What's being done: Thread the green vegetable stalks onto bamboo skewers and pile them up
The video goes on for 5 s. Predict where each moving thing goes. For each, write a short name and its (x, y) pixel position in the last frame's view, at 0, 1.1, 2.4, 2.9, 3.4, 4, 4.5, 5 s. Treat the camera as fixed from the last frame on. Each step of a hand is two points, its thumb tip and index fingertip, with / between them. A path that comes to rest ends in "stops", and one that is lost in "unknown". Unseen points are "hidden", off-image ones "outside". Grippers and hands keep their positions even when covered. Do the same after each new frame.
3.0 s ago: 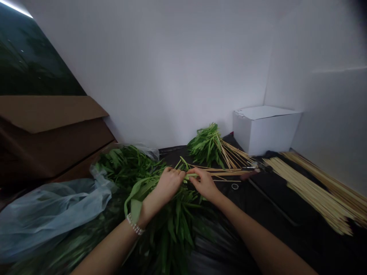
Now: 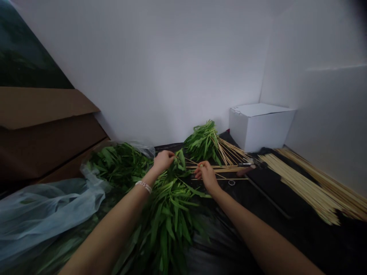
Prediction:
leafy green vegetable stalk: (179, 160) (196, 164) (195, 168) (198, 163) (193, 164) (196, 163) (199, 160) (197, 160)
left hand: (177, 159)/(176, 158) (172, 165)/(170, 161) (184, 173)/(186, 174) unknown
right hand: (199, 166)/(199, 166) (202, 157)/(207, 164) (199, 158)/(202, 164) (205, 156)/(206, 160) (200, 160)/(202, 161) (203, 158)/(200, 159) (207, 158)/(204, 157) (199, 162)/(197, 160)

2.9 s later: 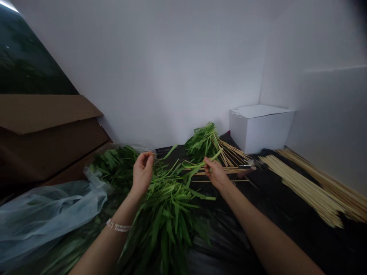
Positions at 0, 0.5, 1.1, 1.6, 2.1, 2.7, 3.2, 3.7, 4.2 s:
right hand: (204, 158)/(205, 161) (200, 161)/(201, 162) (202, 159)/(200, 161) (206, 159)/(203, 159) (198, 164)/(196, 161) (196, 164)/(195, 165) (203, 160)/(202, 160) (206, 160)/(207, 162) (203, 162)/(203, 162)

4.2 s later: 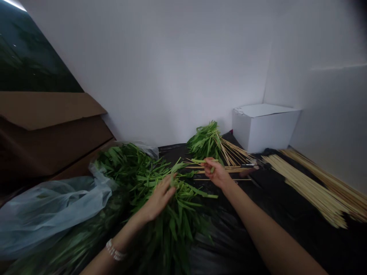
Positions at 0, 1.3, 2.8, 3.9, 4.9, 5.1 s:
thick green vegetable stalk: hidden hidden (155, 160) (197, 167) (196, 168) (202, 163)
left hand: (172, 188)/(175, 175) (173, 165)/(177, 171) (152, 161)/(153, 161) (168, 170)/(170, 169) (161, 168)/(163, 170) (148, 160)/(150, 160)
right hand: (206, 160)/(206, 160) (190, 173)/(190, 179) (193, 169)/(195, 174) (199, 161)/(198, 164) (195, 164)/(194, 167) (201, 160)/(200, 164)

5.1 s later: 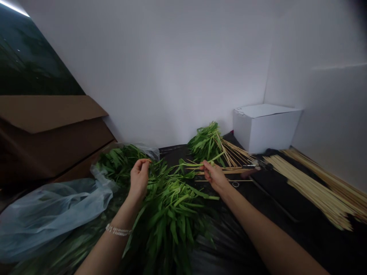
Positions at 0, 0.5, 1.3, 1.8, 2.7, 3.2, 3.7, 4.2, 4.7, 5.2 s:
thick green vegetable stalk: (204, 163) (202, 164) (202, 166) (207, 164) (205, 163) (204, 164) (214, 160) (210, 159) (210, 160) (207, 159)
thin leafy green stalk: hidden hidden hidden hidden hidden (189, 168) (192, 159) (191, 163) (191, 165) (191, 167)
left hand: (149, 161)/(151, 162) (179, 168)/(179, 163) (180, 172)/(182, 174) (146, 158)/(151, 161) unknown
right hand: (203, 161)/(202, 165) (200, 163)/(197, 164) (198, 164)/(196, 166) (206, 159)/(203, 163) (202, 169)/(201, 168) (199, 165)/(198, 168) (207, 159)/(207, 159) (202, 162)/(200, 162) (203, 161)/(201, 162) (200, 164)/(199, 164)

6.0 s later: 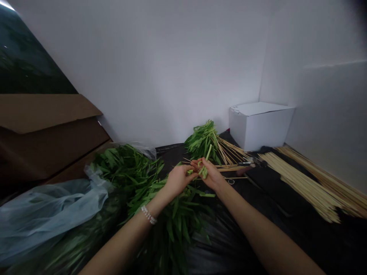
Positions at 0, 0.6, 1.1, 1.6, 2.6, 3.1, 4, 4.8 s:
green stalk with broad leaf: hidden hidden hidden hidden (177, 157) (187, 164) (157, 203) (160, 208)
left hand: (198, 175)/(197, 172) (188, 164)/(191, 166) (159, 156)/(163, 155) (188, 169)/(187, 172) (182, 154)/(182, 154) (196, 163)/(195, 167) (165, 176)/(164, 181) (149, 170)/(150, 169)

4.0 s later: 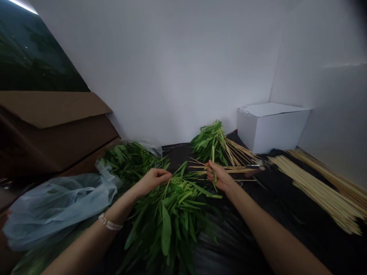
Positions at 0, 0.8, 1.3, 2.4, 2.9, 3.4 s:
thick green vegetable stalk: (213, 161) (212, 158) (212, 161) (222, 157) (216, 155) (218, 172)
left hand: (173, 174)/(172, 179) (156, 167)/(157, 167) (157, 170)/(156, 173) (205, 164)/(208, 164) (219, 174)/(218, 161) (214, 184)/(216, 181)
right hand: (208, 160)/(207, 165) (207, 161)/(208, 166) (207, 161)/(207, 167) (214, 155)/(213, 156) (213, 156)/(208, 156) (233, 153)/(221, 155)

